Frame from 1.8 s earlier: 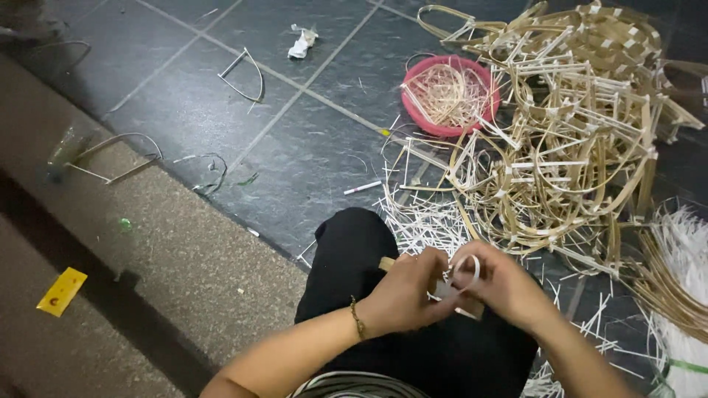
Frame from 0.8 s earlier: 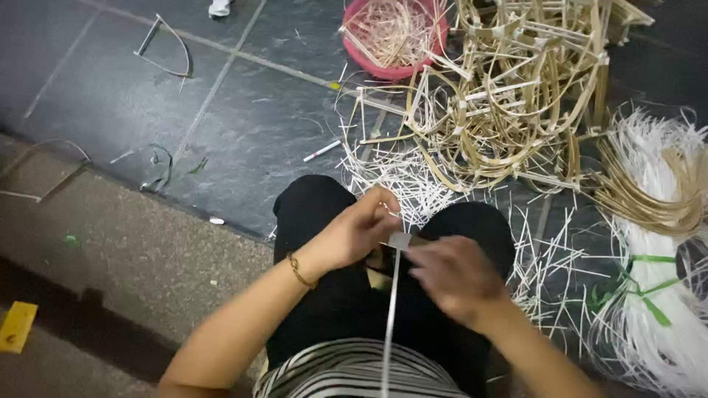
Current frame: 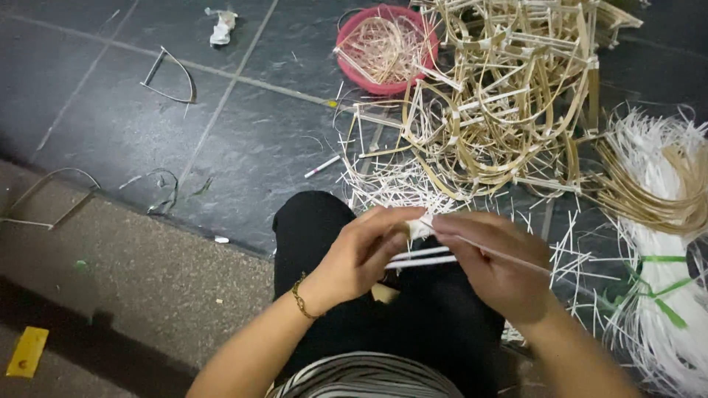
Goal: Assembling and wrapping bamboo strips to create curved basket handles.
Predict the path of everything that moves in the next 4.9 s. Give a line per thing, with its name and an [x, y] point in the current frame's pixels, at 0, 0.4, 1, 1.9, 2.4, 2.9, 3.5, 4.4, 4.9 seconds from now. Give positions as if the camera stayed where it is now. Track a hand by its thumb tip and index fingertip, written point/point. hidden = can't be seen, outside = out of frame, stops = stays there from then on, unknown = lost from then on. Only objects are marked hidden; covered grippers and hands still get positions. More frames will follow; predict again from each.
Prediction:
curved bamboo handle frame with white crossbars: [426, 238] [435, 232] [415, 239] [473, 271] [487, 267] [487, 270] [479, 258] [427, 218] [406, 225]
white binding strip: [470, 241] [487, 239] [340, 139] [412, 220] [406, 243] [405, 244] [402, 241] [417, 237] [436, 239]
left hand: [402, 244]/[419, 210] [408, 243]/[418, 216] [328, 200]/[335, 186] [383, 241]/[392, 236] [392, 246]/[398, 241] [392, 244]/[398, 239] [397, 244]/[402, 240] [397, 251]/[403, 247] [403, 252]/[414, 251]
right hand: [442, 241]/[438, 222] [472, 252]/[465, 266] [419, 259]/[408, 244] [439, 228]/[432, 226] [408, 261]/[406, 250] [404, 260]/[403, 251] [409, 254]/[408, 247] [427, 248]/[423, 235] [437, 244]/[447, 232]

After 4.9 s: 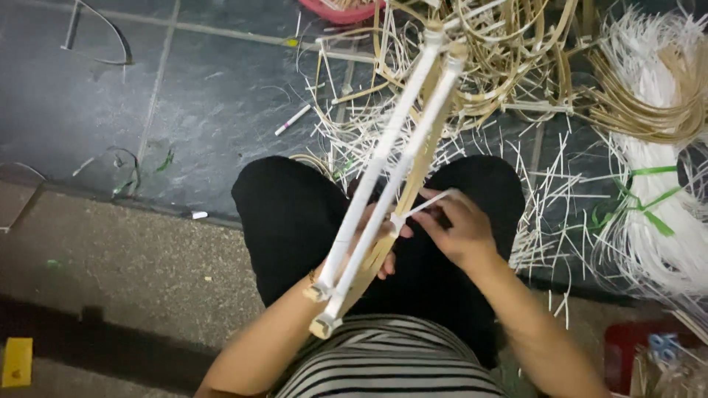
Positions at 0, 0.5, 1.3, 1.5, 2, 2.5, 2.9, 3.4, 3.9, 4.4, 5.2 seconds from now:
curved bamboo handle frame with white crossbars: [389, 193] [428, 240] [454, 230] [459, 232] [463, 233] [358, 185] [391, 199] [372, 213] [347, 135] [368, 160] [403, 134]
white binding strip: [423, 206] [401, 227] [407, 216] [405, 219] [393, 230] [390, 226] [395, 233] [423, 245] [422, 195] [459, 231] hidden
green-handled scissors: hidden hidden hidden hidden hidden hidden hidden hidden [478, 346] [493, 366] [461, 340]
left hand: [388, 223]/[400, 219] [397, 220]/[407, 223] [389, 220]/[401, 214] [389, 221]/[400, 210] [390, 222]/[401, 215] [386, 226]/[400, 223] [390, 231]/[397, 241] [410, 250]/[418, 257] [384, 209]/[395, 213] [412, 241]/[430, 222] [335, 192]/[336, 199]
right hand: [423, 211]/[434, 197] [399, 205]/[398, 197] [406, 231]/[409, 224] [405, 237]/[406, 228] [402, 243]/[393, 236] [406, 231]/[398, 209] [415, 233]/[412, 226] [438, 231]/[438, 231] [475, 376]/[491, 350] [472, 348]/[492, 326] [472, 353]/[482, 347]

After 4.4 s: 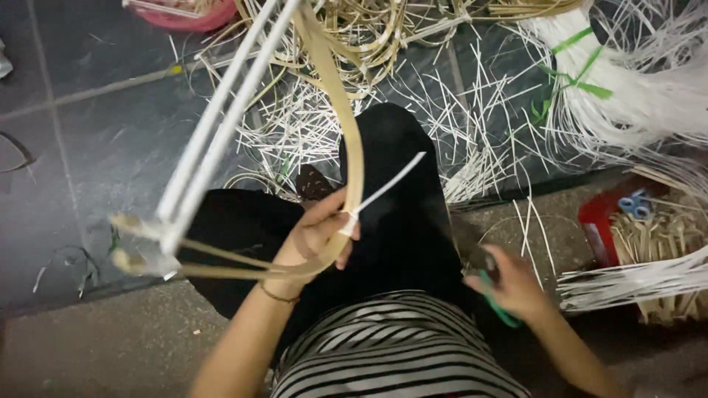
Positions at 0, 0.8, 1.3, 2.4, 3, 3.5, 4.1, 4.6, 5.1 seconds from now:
curved bamboo handle frame with white crossbars: [265, 160] [297, 116] [286, 190] [288, 216] [274, 230] [283, 239] [282, 228] [285, 226] [289, 221]
white binding strip: hidden hidden hidden [482, 145] [388, 194] [379, 176] [346, 150] [382, 222] [391, 223]
green-handled scissors: [492, 287] [466, 273] [467, 278] hidden hidden hidden hidden hidden hidden
left hand: [346, 217]/[358, 189] [255, 205]/[264, 209] [249, 218]/[236, 201] [244, 224]/[250, 227] [254, 223]/[258, 232] [259, 262]/[268, 273] [258, 254]/[261, 241] [266, 246]/[261, 232] [266, 243]/[259, 229]
right hand: [466, 280]/[479, 251] [479, 280]/[486, 270] [514, 276]/[519, 276] [436, 161]/[432, 152] [310, 229]/[310, 219] [314, 227]/[319, 231] [327, 182]/[320, 176] [298, 253]/[296, 246] [312, 252]/[308, 242]

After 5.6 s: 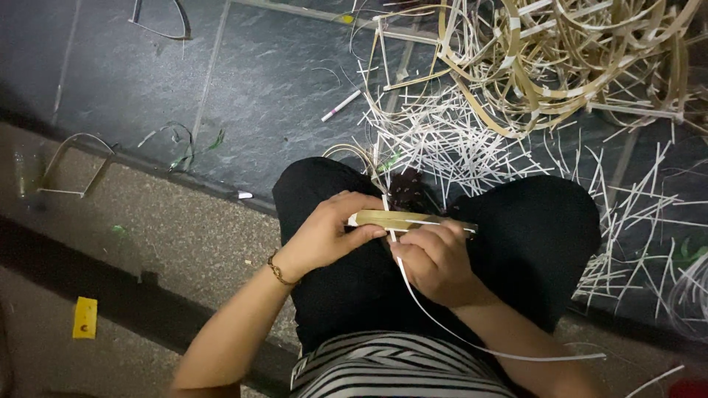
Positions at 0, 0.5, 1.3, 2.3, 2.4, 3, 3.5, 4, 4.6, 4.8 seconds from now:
curved bamboo handle frame with white crossbars: [407, 222] [410, 222] [403, 225] [407, 231] [407, 228] [408, 223] [407, 227] [417, 223] [414, 227] [395, 199]
white binding strip: [454, 334] [461, 330] [399, 194] [391, 172] [384, 138] [452, 243] [403, 192] [404, 276] [403, 155] [331, 116]
left hand: [383, 235]/[386, 212] [382, 232]/[390, 208] [383, 231]/[391, 215] [384, 244]/[393, 219] [383, 240]/[397, 220] [382, 239]/[391, 226] [386, 242]/[396, 221] [388, 234]/[393, 221] [381, 238]/[399, 215] [337, 188]/[345, 176]
right hand: [391, 249]/[396, 251] [394, 250]/[397, 246] [401, 213]/[404, 217] [384, 201]/[394, 214] [392, 203]/[400, 212] [399, 240]/[399, 237] [400, 203]/[409, 212] [397, 265]/[391, 259] [398, 198]/[397, 207] [558, 143]/[542, 132]

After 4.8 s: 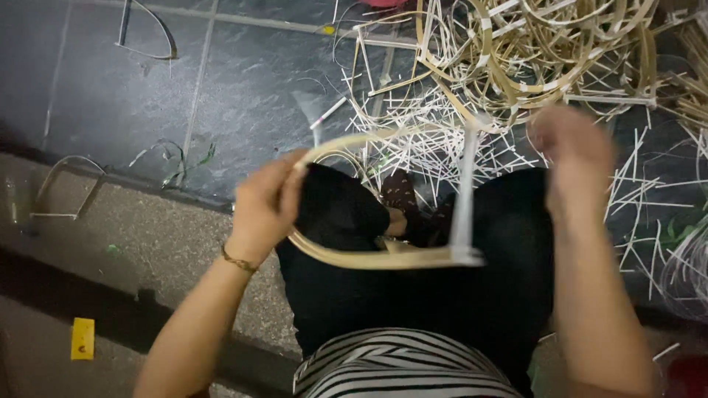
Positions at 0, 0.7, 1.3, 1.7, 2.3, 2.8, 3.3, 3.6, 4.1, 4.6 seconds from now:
curved bamboo handle frame with white crossbars: [382, 199] [409, 185] [424, 187] [415, 183] [444, 190] [354, 137] [383, 142] [397, 160] [406, 191] [406, 209]
white binding strip: [313, 122] [380, 213] [391, 195] [381, 214] [392, 222] [397, 245] [350, 246] [388, 211] [388, 196] [411, 208]
left hand: [324, 192]/[331, 180] [367, 211]/[381, 211] [370, 210]/[383, 218] [372, 210]/[387, 215] [385, 216]/[394, 224] [371, 201]/[392, 203] [336, 198]/[337, 194] [349, 209]/[350, 199] [386, 175]/[394, 194] [404, 221]/[417, 200]
right hand: [537, 134]/[521, 125] [401, 219]/[400, 210] [384, 212]/[392, 208] [391, 224]/[392, 210] [388, 239]/[396, 235] [440, 274]/[442, 284] [707, 367]/[703, 367] [660, 355]/[674, 356] [644, 326]/[650, 326] [446, 210]/[444, 191]

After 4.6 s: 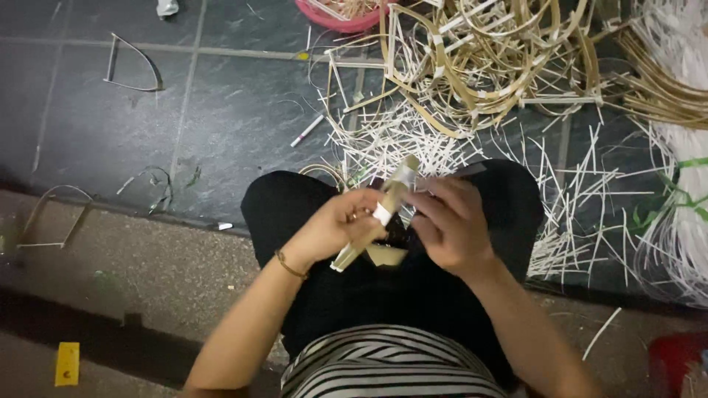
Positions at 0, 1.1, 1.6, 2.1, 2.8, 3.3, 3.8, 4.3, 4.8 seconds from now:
curved bamboo handle frame with white crossbars: [379, 212] [386, 219] [356, 200] [354, 206] [320, 173] [344, 179] [342, 193] [366, 226] [371, 230]
white binding strip: [384, 211] [395, 191] [338, 179] [362, 203] [403, 226] [450, 203] [404, 195] [397, 195] [412, 273]
left hand: [378, 224]/[390, 204] [387, 224]/[388, 205] [349, 201]/[350, 195] [362, 211]/[368, 199] [338, 192]/[348, 187] [359, 197]/[367, 197] [370, 208]/[372, 188] [350, 235]/[351, 214] [355, 243]/[350, 226]
right hand: [416, 211]/[413, 193] [397, 209]/[404, 205] [402, 209]/[396, 207] [382, 215]/[383, 206] [476, 261]/[468, 269] [433, 221]/[431, 214] [398, 197]/[388, 188] [399, 198]/[389, 197] [365, 256]/[370, 249]

